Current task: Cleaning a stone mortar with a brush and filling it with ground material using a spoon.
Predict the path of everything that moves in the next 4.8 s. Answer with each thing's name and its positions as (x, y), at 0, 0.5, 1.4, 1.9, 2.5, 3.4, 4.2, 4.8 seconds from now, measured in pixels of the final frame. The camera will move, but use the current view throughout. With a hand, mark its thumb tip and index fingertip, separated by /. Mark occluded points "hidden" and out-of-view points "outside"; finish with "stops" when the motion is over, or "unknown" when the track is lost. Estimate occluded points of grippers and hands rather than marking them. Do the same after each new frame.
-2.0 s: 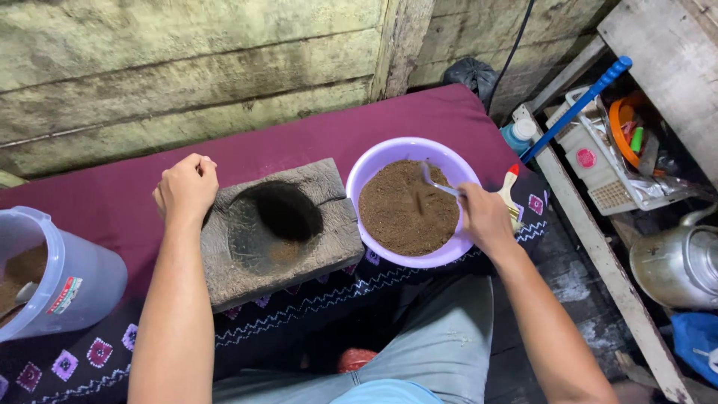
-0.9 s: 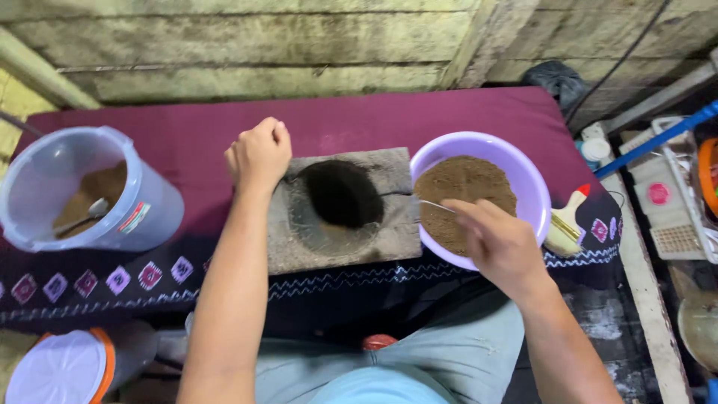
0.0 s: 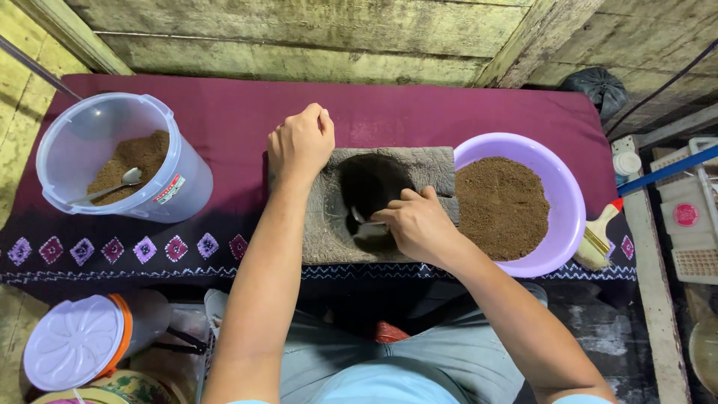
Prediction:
metal spoon: (374, 222) (381, 225) (375, 223) (369, 221) (367, 198) (378, 201) (384, 192) (389, 194)
right hand: (389, 223)/(381, 223) (395, 220)/(395, 234) (390, 221)/(394, 230) (377, 219)/(378, 223) (391, 202)/(366, 188) (397, 209)/(375, 191) (411, 191)/(401, 190) (414, 197)/(401, 193)

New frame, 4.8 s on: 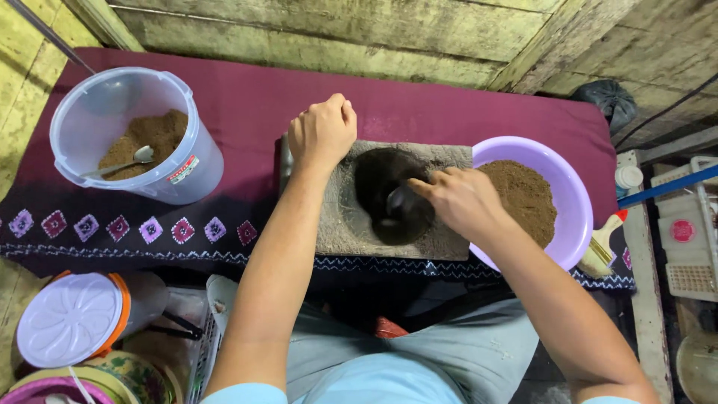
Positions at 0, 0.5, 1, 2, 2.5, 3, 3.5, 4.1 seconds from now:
metal spoon: (405, 190) (406, 185) (385, 179) (381, 183) (393, 197) (395, 192) (397, 193) (402, 196)
right hand: (430, 193)/(416, 190) (435, 192)/(418, 189) (407, 188)/(388, 180) (398, 192)/(387, 186) (402, 211)/(406, 206) (402, 212)/(409, 205) (410, 206)/(405, 195) (410, 197)/(429, 213)

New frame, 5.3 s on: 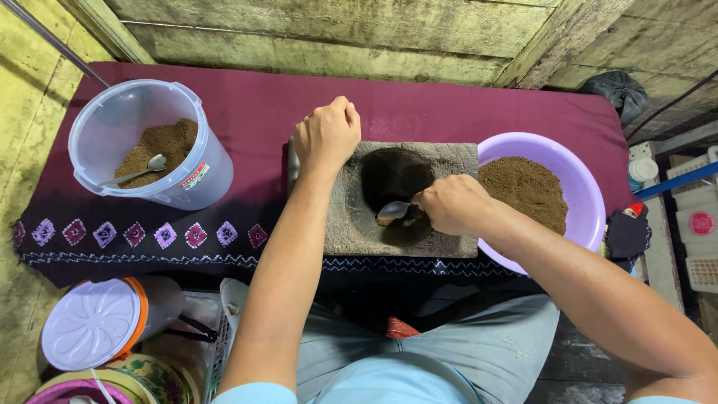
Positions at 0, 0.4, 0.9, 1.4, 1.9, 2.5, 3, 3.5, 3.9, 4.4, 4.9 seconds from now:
metal spoon: (411, 204) (412, 208) (414, 208) (446, 179) (569, 171) (557, 191) (568, 196) (444, 194) (432, 210) (433, 222) (425, 214)
right hand: (432, 208)/(439, 215) (423, 205)/(427, 208) (422, 192)/(417, 200) (474, 160)/(461, 164) (604, 173)/(587, 172) (561, 222)/(554, 204) (591, 220)/(580, 207) (471, 215)/(463, 204) (445, 216)/(432, 206) (445, 220)/(432, 225) (437, 221)/(427, 218)

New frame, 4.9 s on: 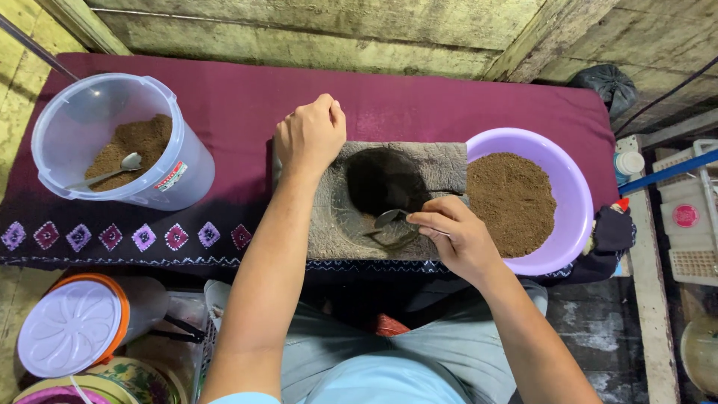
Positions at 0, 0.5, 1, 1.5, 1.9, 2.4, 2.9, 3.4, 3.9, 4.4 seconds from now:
metal spoon: (409, 217) (401, 221) (404, 215) (401, 213) (390, 223) (391, 219) (399, 207) (395, 197) (392, 186) (391, 191)
right hand: (422, 224)/(412, 220) (407, 230)/(405, 227) (410, 228)/(404, 219) (409, 222)/(404, 216) (397, 229)/(393, 228) (398, 229)/(393, 225) (406, 220)/(400, 212) (400, 201)/(396, 196) (400, 204)/(394, 192) (399, 208)/(395, 198)

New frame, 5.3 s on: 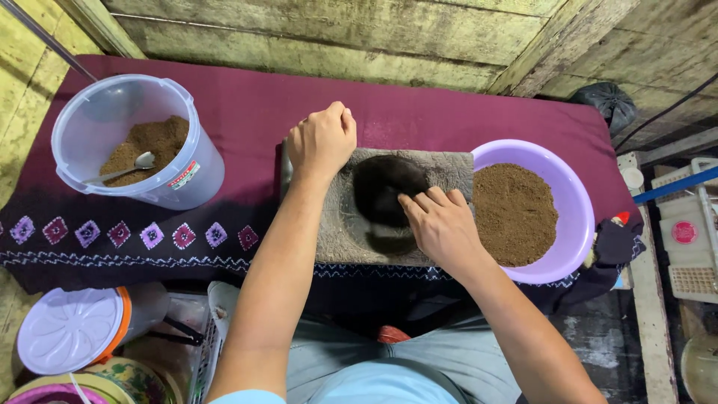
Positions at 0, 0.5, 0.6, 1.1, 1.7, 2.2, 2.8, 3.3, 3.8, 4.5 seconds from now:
metal spoon: (399, 196) (399, 197) (400, 205) (378, 220) (396, 199) (401, 197) (403, 210) (404, 219) (406, 226) (448, 192)
right hand: (408, 213)/(405, 202) (409, 211)/(405, 200) (405, 215)/(403, 209) (395, 236)/(384, 227) (403, 211)/(398, 201) (417, 208)/(412, 203) (425, 215)/(427, 221) (421, 214)/(418, 215) (418, 208)/(414, 216) (483, 175)/(467, 177)

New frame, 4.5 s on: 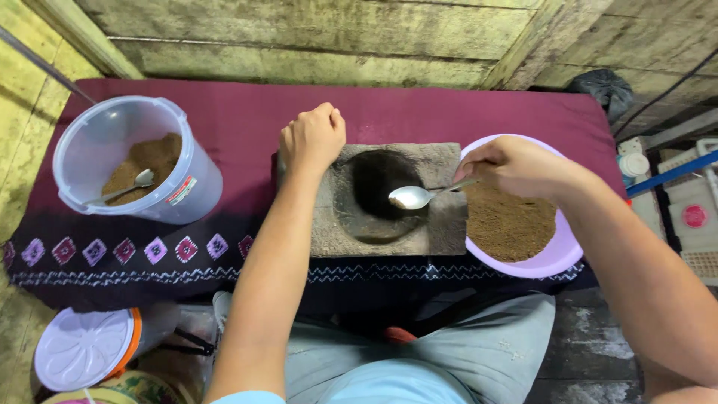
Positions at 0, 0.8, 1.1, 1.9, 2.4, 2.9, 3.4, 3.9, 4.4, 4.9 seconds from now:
metal spoon: (438, 191) (561, 193) (562, 214) (397, 234) (397, 226) (403, 217) (400, 224) (396, 212) (381, 209) (374, 216)
right hand: (471, 172)/(456, 175) (591, 226)/(571, 204) (580, 232)/(582, 224) (401, 232)/(406, 236) (404, 227)/(408, 234) (404, 232)/(414, 239) (403, 242)/(413, 247) (402, 229)/(400, 222) (387, 220)/(381, 209) (391, 234)/(382, 227)

